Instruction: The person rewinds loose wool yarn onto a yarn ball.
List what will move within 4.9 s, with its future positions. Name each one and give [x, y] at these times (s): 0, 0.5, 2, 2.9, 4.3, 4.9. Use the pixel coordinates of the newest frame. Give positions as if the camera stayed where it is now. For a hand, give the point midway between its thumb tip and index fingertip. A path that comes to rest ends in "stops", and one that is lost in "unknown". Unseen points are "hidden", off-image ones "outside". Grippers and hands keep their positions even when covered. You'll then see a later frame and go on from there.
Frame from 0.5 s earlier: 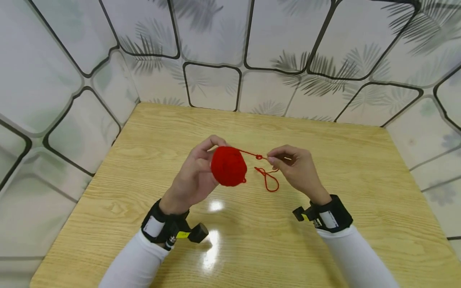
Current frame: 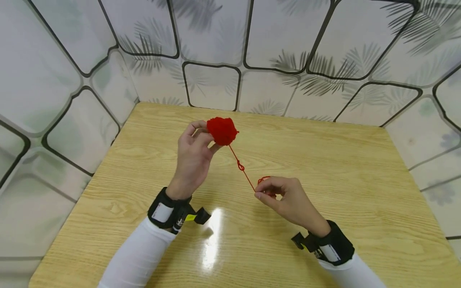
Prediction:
red yarn ball: [223, 131] [235, 147] [248, 166] [244, 152] [254, 191] [244, 149]
left hand: [212, 130] [227, 147] [237, 161] [236, 150] [246, 183] [233, 147]
right hand: [258, 194] [271, 196] [260, 158] [259, 183] [277, 135] [248, 184]

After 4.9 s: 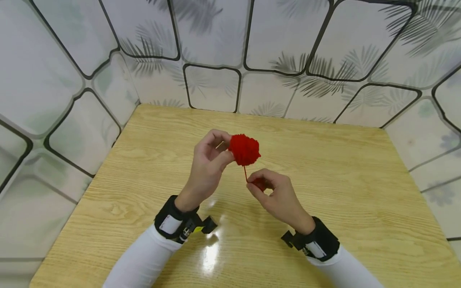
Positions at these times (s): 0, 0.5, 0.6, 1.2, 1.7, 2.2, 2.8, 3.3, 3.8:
red yarn ball: [244, 150] [244, 152] [245, 156] [252, 177] [257, 187] [246, 164] [244, 155] [249, 168] hidden
left hand: [234, 147] [237, 152] [238, 155] [246, 173] [249, 182] [236, 161] [234, 155] [243, 165] unknown
right hand: [249, 184] [258, 182] [262, 177] [277, 145] [272, 134] [253, 168] [252, 185] [257, 172] unknown

